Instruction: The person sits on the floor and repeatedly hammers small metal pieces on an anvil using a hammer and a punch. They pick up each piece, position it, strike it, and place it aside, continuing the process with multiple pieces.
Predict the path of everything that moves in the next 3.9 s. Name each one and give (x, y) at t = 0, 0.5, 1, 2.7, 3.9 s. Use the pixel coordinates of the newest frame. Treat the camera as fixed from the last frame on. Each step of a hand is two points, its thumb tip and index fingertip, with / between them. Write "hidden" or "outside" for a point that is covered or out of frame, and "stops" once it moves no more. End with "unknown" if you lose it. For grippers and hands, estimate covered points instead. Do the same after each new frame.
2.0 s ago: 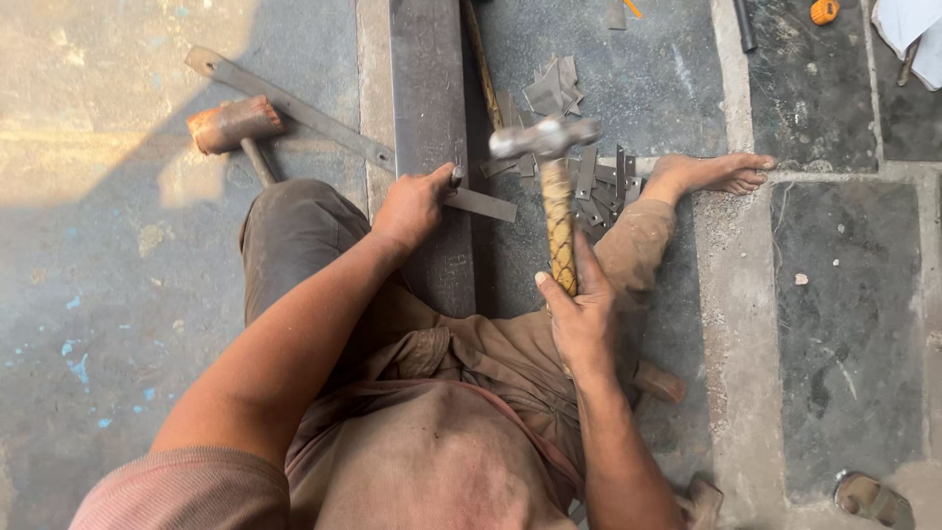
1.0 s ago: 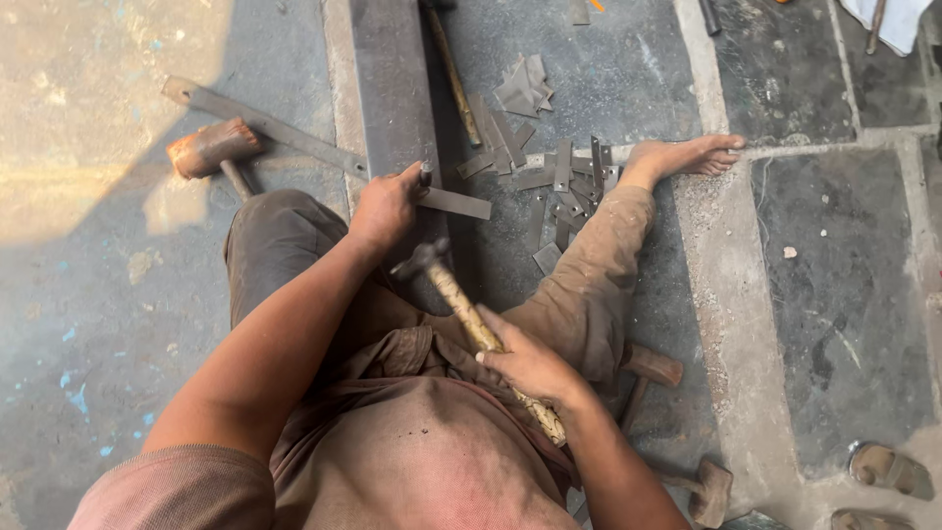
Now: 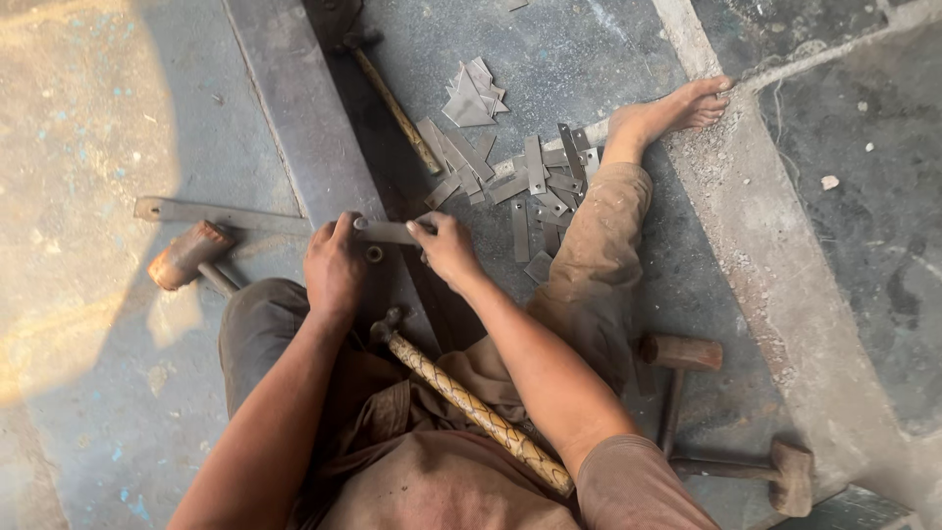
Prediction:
dark steel punch: (358, 227) (366, 223) (341, 181) (348, 199) (239, 250)
small flat metal strip: (389, 233) (432, 210) (550, 189) hidden hidden
small flat metal strip: hidden hidden hidden (816, 204) (444, 184)
left hand: (350, 241)/(355, 217) (378, 213)/(378, 199) (353, 193)/(340, 201) (388, 233)/(360, 218) (249, 264)/(273, 274)
right hand: (410, 227)/(414, 231) (461, 204)/(467, 207) (470, 207)/(477, 212) (805, 249)/(792, 245) (448, 233)/(451, 225)

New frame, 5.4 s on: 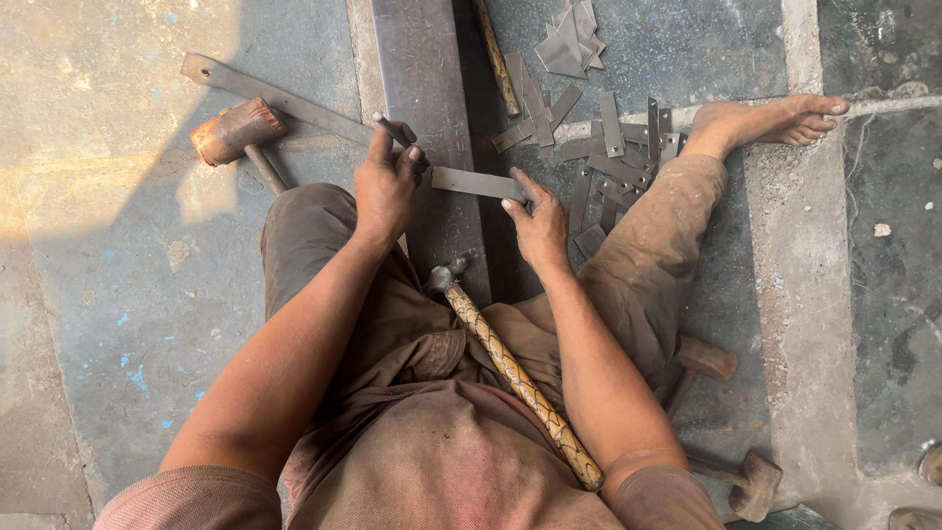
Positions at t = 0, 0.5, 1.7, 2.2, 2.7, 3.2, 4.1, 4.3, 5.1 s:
ball-peen hammer with yellow patterned handle: (511, 371) (511, 371) (511, 368) (752, 215) (544, 212) (527, 275) (507, 346) stops
dark steel punch: (395, 132) (406, 137) (420, 139) (443, 156) (444, 158) (442, 145) (409, 118) (438, 124) (448, 119)
small flat metal strip: (475, 183) (475, 180) (477, 184) (480, 184) (480, 184) (478, 184) (471, 109) (469, 139) (510, 145)
left hand: (415, 150)/(407, 133) (424, 154)/(417, 139) (433, 159)/(428, 149) (443, 169)/(437, 158) (440, 169)/(441, 152) (424, 177)/(442, 132) (423, 129)/(420, 112) (432, 139)/(431, 122) (462, 125)/(460, 116)
right hand: (505, 204)/(514, 170) (501, 203)/(512, 169) (482, 365)/(505, 321) (670, 313)/(714, 268) (571, 249)/(578, 224) unknown

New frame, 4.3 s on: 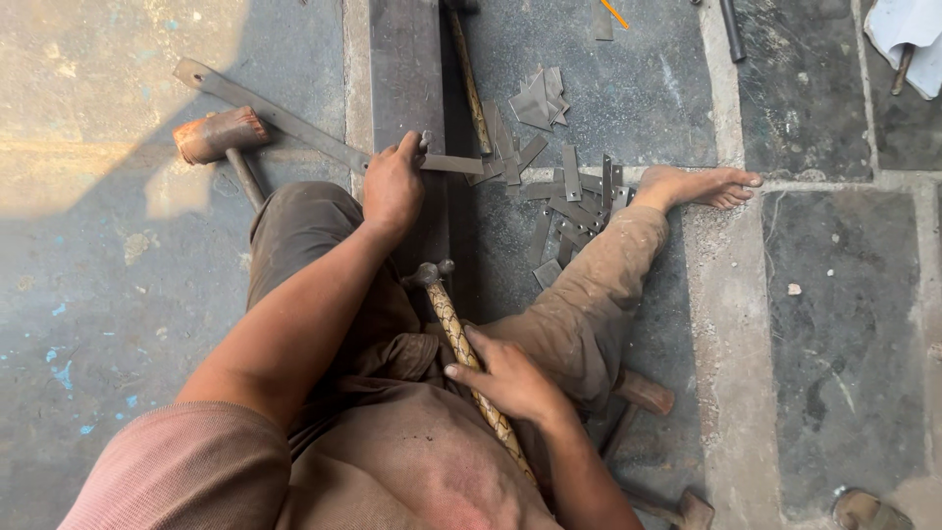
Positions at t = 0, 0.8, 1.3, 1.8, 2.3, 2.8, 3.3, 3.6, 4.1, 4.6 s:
dark steel punch: (422, 144) (432, 140) (384, 115) (387, 121) (368, 115) (377, 150) (381, 157) (389, 158) stops
small flat metal strip: (449, 163) (485, 175) (577, 215) stops
small flat metal strip: hidden hidden hidden (511, 152) (484, 197) (448, 199) stops
left hand: (415, 158)/(415, 142) (445, 148)/(443, 140) (401, 121)/(395, 125) (401, 129)/(394, 129) (390, 120)/(386, 118) (391, 161)/(383, 151) (393, 169)/(388, 159) (402, 173)/(396, 168) stops
right hand: (452, 363)/(469, 319) (498, 193)/(511, 166) (525, 206)/(531, 207) (510, 176)/(530, 171) (519, 205)/(528, 193) (476, 205)/(486, 194) (469, 205)/(479, 194) (468, 205)/(478, 195) (461, 242)/(487, 237) (463, 385)/(468, 341)

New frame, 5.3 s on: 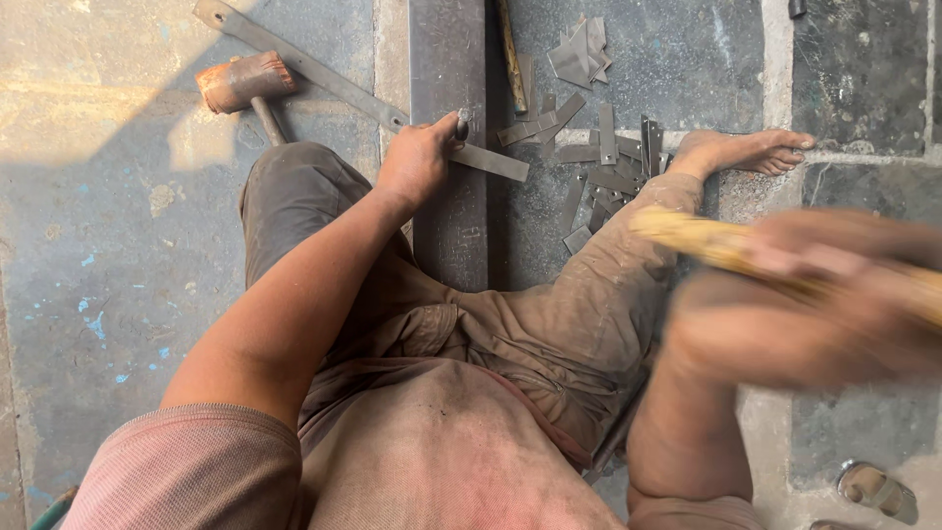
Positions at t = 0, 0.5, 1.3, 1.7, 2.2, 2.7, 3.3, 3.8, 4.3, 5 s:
ball-peen hammer with yellow patterned handle: (854, 272) (859, 185) (502, 317) (509, 307) (543, 238) stops
dark steel punch: (461, 125) (458, 130) (434, 74) (449, 88) (457, 90) (477, 102) (456, 39) (461, 42) (451, 38) (437, 33)
small flat metal strip: (490, 162) (489, 162) (500, 86) (483, 119) (503, 104) hidden hidden hidden hidden hidden
small flat metal strip: (525, 130) (525, 130) (525, 130) (525, 130) (525, 130) (525, 130) (525, 130) (525, 130) (520, 151) (511, 183)
left hand: (451, 140)/(455, 132) (450, 141)/(449, 135) (447, 87)/(448, 78) (449, 99)/(450, 90) (468, 97)/(468, 93) (499, 123)/(491, 109) (467, 60)/(448, 64) (470, 66)/(452, 67) (470, 67)/(453, 70) (477, 40)/(460, 43)
right hand: (817, 261)/(774, 250) (700, 217)/(838, 163) (468, 339)/(485, 301) (484, 300)/(505, 296) (512, 152)/(536, 129) (510, 164)/(512, 167) (496, 184)/(498, 177) (569, 200)/(575, 195) (546, 99)/(562, 105) (518, 197)/(515, 194)

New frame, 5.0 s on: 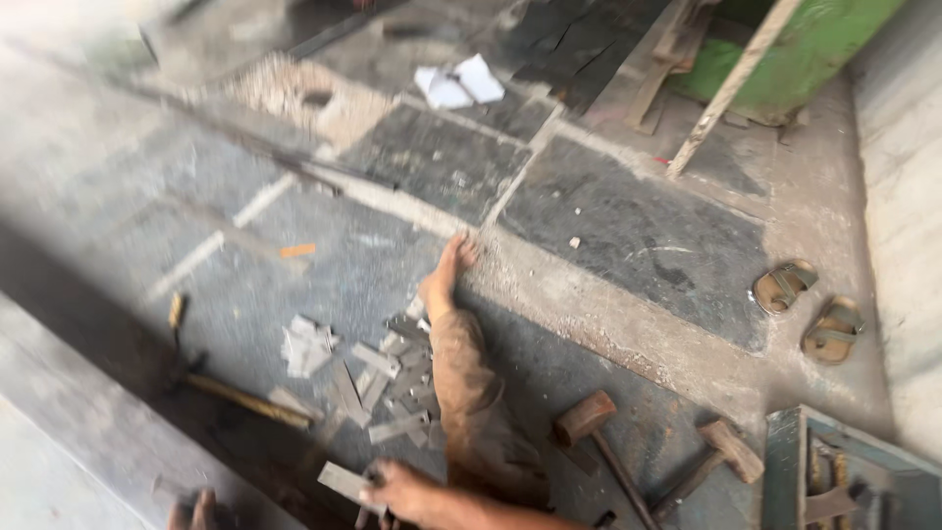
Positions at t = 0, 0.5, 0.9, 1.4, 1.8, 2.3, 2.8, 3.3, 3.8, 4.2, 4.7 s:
dark steel punch: (180, 493) (232, 512) (276, 527) (281, 526) (286, 525) outside outside outside outside outside outside
small flat metal strip: (350, 484) outside outside (338, 529) (341, 522) outside (305, 452) (302, 524) stops
left hand: (214, 459)/(208, 470) (270, 470)/(269, 479) (302, 480)/(299, 485) (415, 476)/(410, 477) (416, 474)/(412, 472) (294, 502)/(290, 499) outside outside outside outside outside
right hand: (358, 494)/(360, 488) outside outside outside/(359, 513) outside/(362, 514) outside (353, 452)/(352, 457) (331, 512)/(318, 491) (326, 510)/(314, 485) stops

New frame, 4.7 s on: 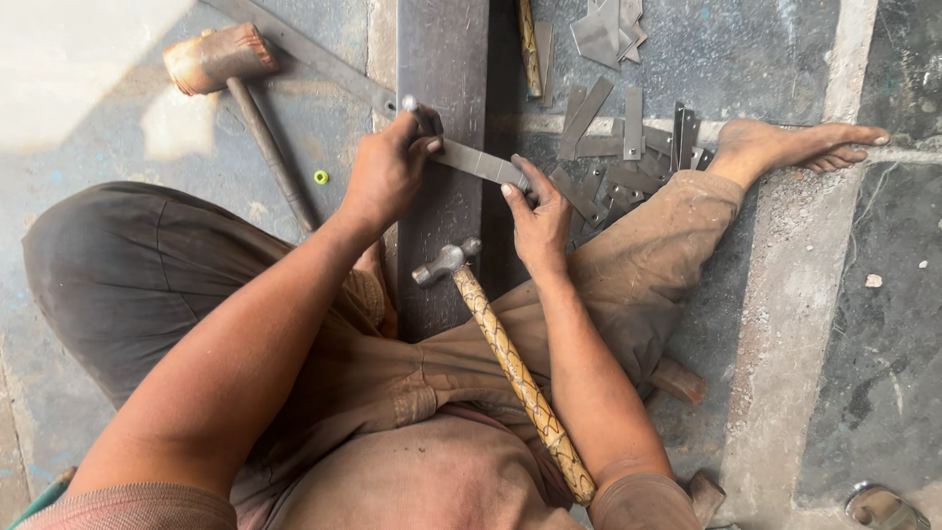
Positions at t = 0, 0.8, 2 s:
ball-peen hammer with yellow patterned handle: (511, 368) (508, 360) outside
dark steel punch: (421, 116) (437, 121) (448, 128)
right hand: (504, 187)/(518, 155) (485, 369)/(505, 308) (662, 296)/(814, 254)

